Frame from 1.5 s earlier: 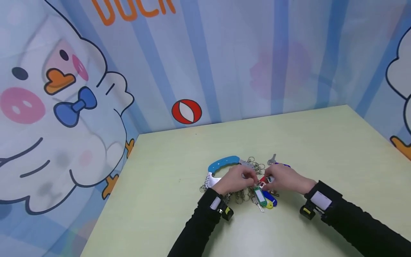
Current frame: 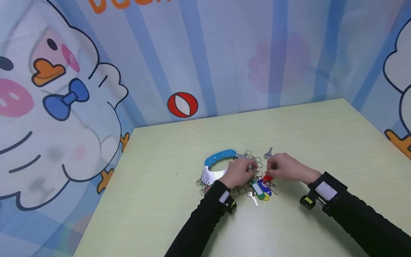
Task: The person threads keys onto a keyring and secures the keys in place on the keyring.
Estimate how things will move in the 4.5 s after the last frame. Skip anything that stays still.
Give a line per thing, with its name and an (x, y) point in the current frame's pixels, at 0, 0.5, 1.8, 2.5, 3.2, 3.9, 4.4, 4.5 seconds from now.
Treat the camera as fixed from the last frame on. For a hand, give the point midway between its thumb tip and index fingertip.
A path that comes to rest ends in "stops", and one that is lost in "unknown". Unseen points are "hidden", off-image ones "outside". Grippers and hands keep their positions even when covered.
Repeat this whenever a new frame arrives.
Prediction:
key with green tag: (273, 168) (272, 167) (267, 175) (265, 176) (263, 178) (263, 179) (261, 177) (261, 176)
right hand: (262, 171) (261, 168) (252, 166) stops

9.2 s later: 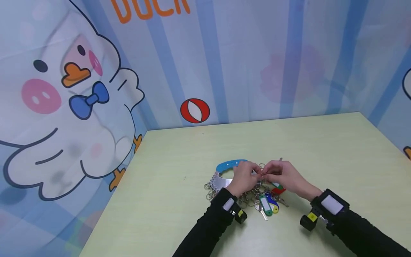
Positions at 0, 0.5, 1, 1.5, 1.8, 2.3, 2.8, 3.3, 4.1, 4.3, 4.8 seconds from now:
key with green tag: (275, 184) (275, 185) (276, 183) (276, 184) (277, 184) (276, 184) (276, 185) (274, 186) (279, 176) stops
right hand: (258, 172) (258, 172) (259, 170) (259, 171) (259, 171) (260, 170) (260, 171) (260, 174) (268, 168) stops

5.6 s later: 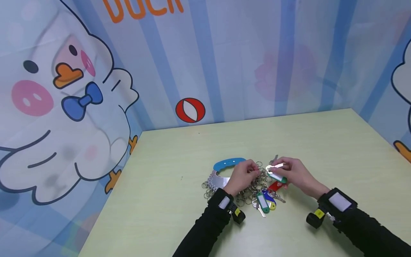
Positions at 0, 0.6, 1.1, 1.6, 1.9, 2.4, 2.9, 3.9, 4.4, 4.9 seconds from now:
key with green tag: (275, 173) (276, 174) (276, 174) (276, 174) (276, 178) (277, 188) stops
key with blue tag: (275, 159) (275, 159) (275, 159) (275, 159) (275, 159) (275, 159) (275, 159) (287, 165) (289, 165) (285, 159)
left hand: (255, 168) (255, 168) (255, 168) (255, 168) (255, 171) (259, 174) (260, 172) (262, 177) (263, 172) (260, 167)
right hand: (265, 166) (265, 165) (266, 165) (266, 166) (265, 169) (274, 167) (276, 162) (273, 157) (274, 160) (273, 152)

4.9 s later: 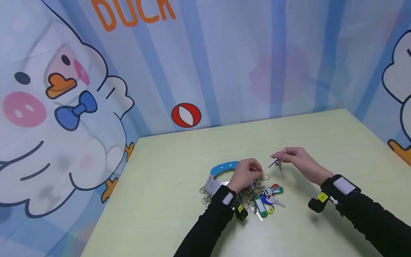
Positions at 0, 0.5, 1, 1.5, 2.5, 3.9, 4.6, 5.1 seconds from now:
key with blue tag: (277, 163) (276, 176) (272, 183) (270, 184) (266, 187) (267, 182) stops
right hand: (269, 154) (262, 165) (258, 174) (257, 175) (255, 173) (257, 168) stops

